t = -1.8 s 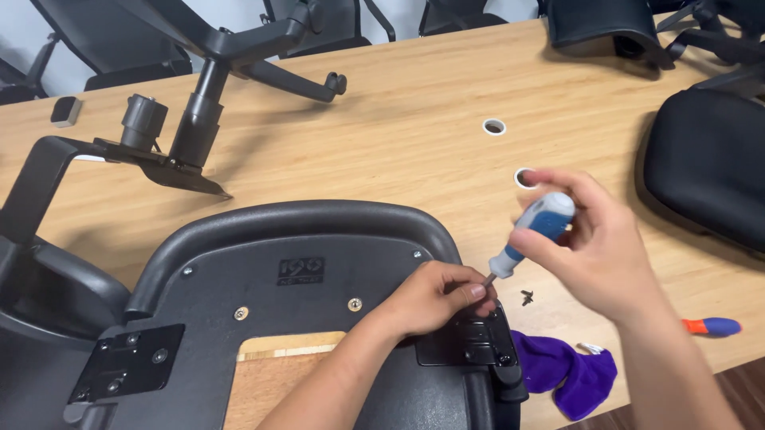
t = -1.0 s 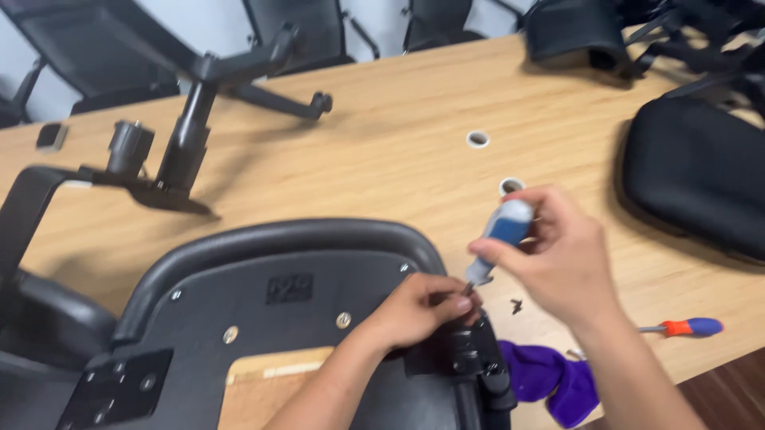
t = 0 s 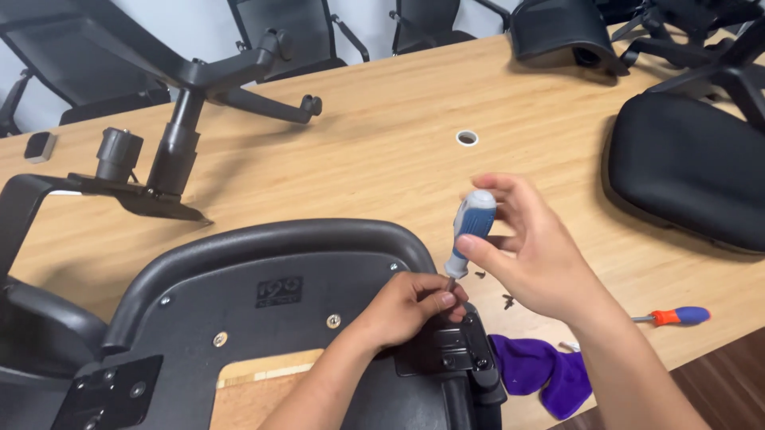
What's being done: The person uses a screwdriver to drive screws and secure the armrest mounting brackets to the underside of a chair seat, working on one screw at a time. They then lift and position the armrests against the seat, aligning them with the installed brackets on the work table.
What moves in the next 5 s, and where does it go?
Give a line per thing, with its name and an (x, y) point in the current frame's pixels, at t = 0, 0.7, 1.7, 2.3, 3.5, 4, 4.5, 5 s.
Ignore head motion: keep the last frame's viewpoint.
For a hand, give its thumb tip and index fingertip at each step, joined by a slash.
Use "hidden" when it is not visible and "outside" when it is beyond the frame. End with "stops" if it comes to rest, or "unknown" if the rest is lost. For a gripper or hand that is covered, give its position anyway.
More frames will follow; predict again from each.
blue and gray screwdriver: (466, 241) (477, 243) (464, 239) (468, 239) (504, 258) (511, 273) (499, 268) (513, 286)
left hand: (453, 295)/(463, 300) (454, 299)/(468, 299) (452, 297)/(466, 296) (452, 298)/(465, 298) (472, 332)/(477, 318) (473, 338)/(473, 324) (477, 342)/(474, 325) (483, 340)/(480, 330)
right hand: (455, 235)/(481, 190) (463, 233)/(491, 202) (469, 236)/(478, 186) (455, 234)/(480, 192) (514, 254)/(516, 194) (504, 276)/(516, 222) (491, 278)/(510, 222) (509, 271)/(526, 213)

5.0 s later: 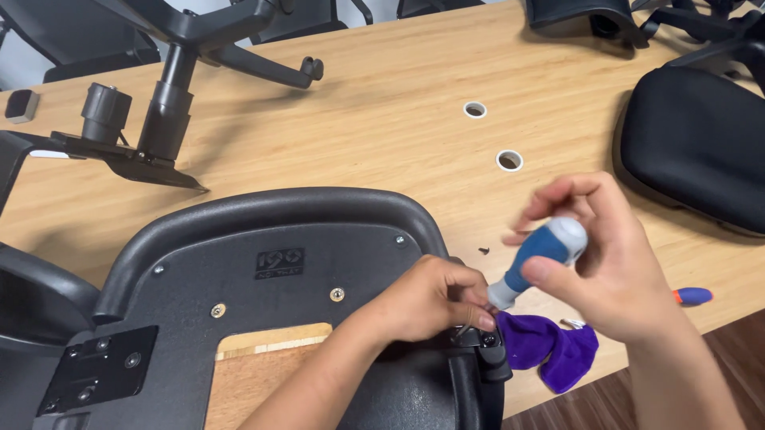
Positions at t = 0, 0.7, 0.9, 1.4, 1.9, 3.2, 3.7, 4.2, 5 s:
blue and gray screwdriver: (526, 270) (517, 261) (516, 264) (523, 261) (507, 249) (490, 229) (534, 253) (532, 271) (437, 230)
left hand: (490, 324)/(487, 314) (490, 315)/(498, 308) (486, 319)/(486, 306) (487, 306)/(493, 306) (484, 299)/(493, 298) (483, 264)/(486, 268) (510, 300)/(515, 294) (511, 311)/(511, 314) (416, 274)/(421, 270)
right hand: (524, 254)/(545, 192) (522, 273)/(526, 214) (514, 278)/(544, 225) (518, 260)/(535, 203) (507, 239)/(530, 196) (485, 227)/(489, 180) (551, 241)/(549, 187) (551, 268)/(533, 218) (444, 226)/(446, 157)

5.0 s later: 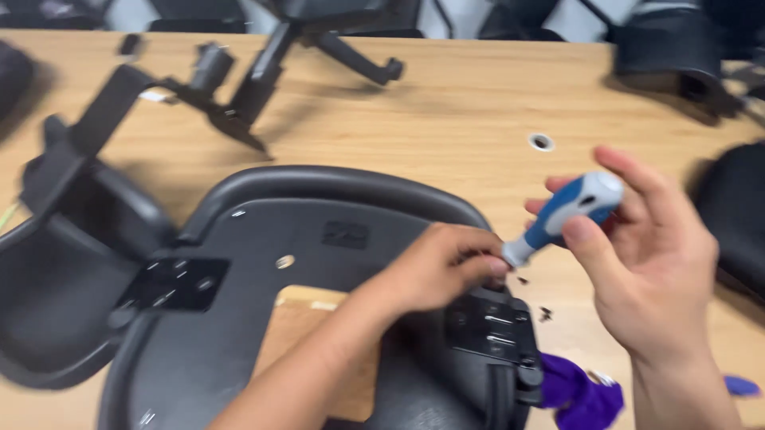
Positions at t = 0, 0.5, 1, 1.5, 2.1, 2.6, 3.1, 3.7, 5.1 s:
blue and gray screwdriver: (546, 228) (258, 160) (200, 158) (188, 152) (175, 166) (177, 166) (222, 119) (230, 112) (244, 97)
left hand: (503, 267)/(507, 264) (254, 206)/(257, 210) (215, 208)/(225, 210) (206, 207)/(218, 202) (201, 211)/(212, 214) (206, 213)/(219, 218) (249, 161)/(259, 153) (254, 159)/(264, 154) (255, 161)/(264, 145)
right hand: (567, 223)/(589, 157) (244, 158)/(245, 90) (172, 152)/(165, 84) (157, 144)/(145, 76) (145, 155)/(127, 93) (140, 141)/(126, 95) (190, 115)/(171, 55) (200, 105)/(187, 46) (227, 82)/(211, 35)

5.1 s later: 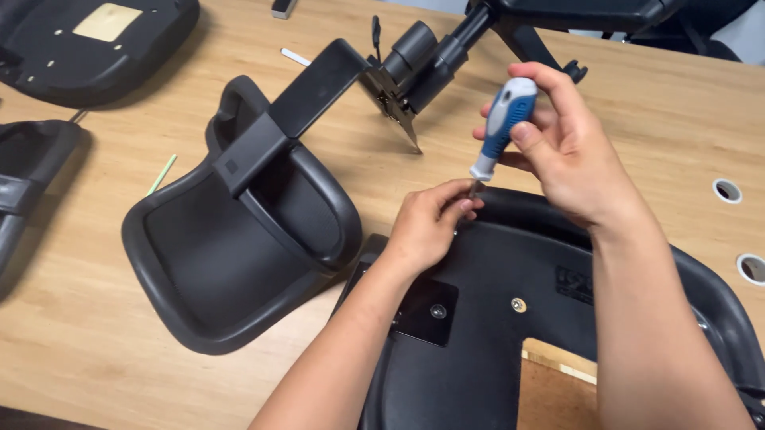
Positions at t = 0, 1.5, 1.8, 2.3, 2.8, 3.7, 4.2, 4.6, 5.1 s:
blue and gray screwdriver: (497, 139) (551, 159) outside outside outside outside outside outside outside
left hand: (468, 202)/(478, 185) (499, 214)/(511, 203) (688, 268)/(696, 264) (727, 288)/(744, 280) (718, 293)/(729, 284) (714, 300)/(727, 299) outside outside outside
right hand: (510, 129)/(509, 71) (543, 141)/(575, 92) outside outside outside outside outside outside outside

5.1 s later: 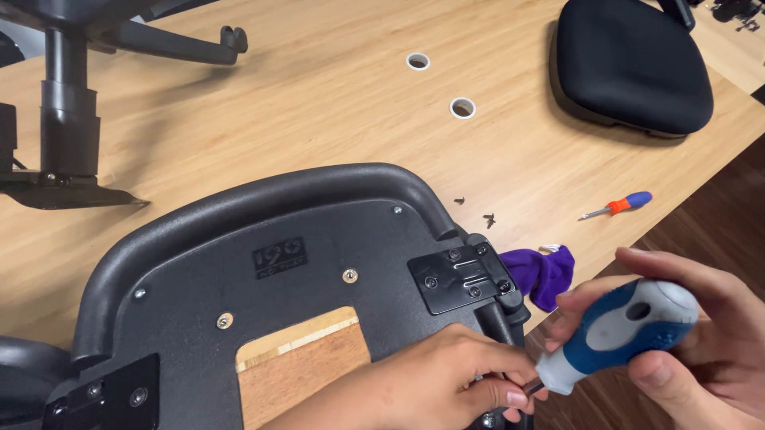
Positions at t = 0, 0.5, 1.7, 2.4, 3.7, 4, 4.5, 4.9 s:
blue and gray screwdriver: (598, 343) (592, 354) (583, 353) (576, 335) (583, 349) (572, 372) (494, 289) (115, 352)
left hand: (519, 396)/(539, 394) (525, 414)/(536, 411) (519, 404)/(531, 402) (521, 391)/(534, 391) (524, 403)/(544, 398) (513, 407)/(533, 407) (454, 359)/(467, 365) (171, 424)/(191, 414)
right hand: (634, 338)/(627, 252) (648, 363)/(622, 268) (635, 364)/(589, 290) (635, 354)/(593, 260) (650, 348)/(617, 272) (578, 426)/(574, 325) (513, 287)/(527, 201) (77, 389)/(29, 281)

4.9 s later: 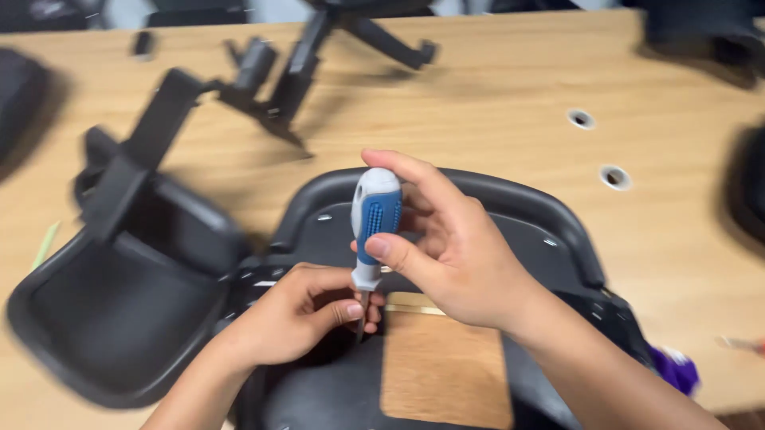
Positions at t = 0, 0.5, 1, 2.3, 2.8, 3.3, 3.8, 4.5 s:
blue and gray screwdriver: (373, 236) (243, 264) (230, 297) (237, 332) (271, 311) (286, 302) (282, 308) (272, 328)
left hand: (364, 310)/(378, 310) (267, 343)/(288, 330) (255, 377)/(270, 369) (256, 393)/(270, 390) (276, 381)/(295, 376) (280, 375)/(303, 367) (277, 392)/(300, 374) (275, 399)/(296, 387)
right hand: (378, 245)/(371, 162) (219, 273)/(192, 183) (211, 310)/(181, 219) (215, 334)/(171, 272) (257, 327)/(224, 253) (274, 307)/(256, 233) (258, 351)/(255, 267) (265, 368)/(240, 280)

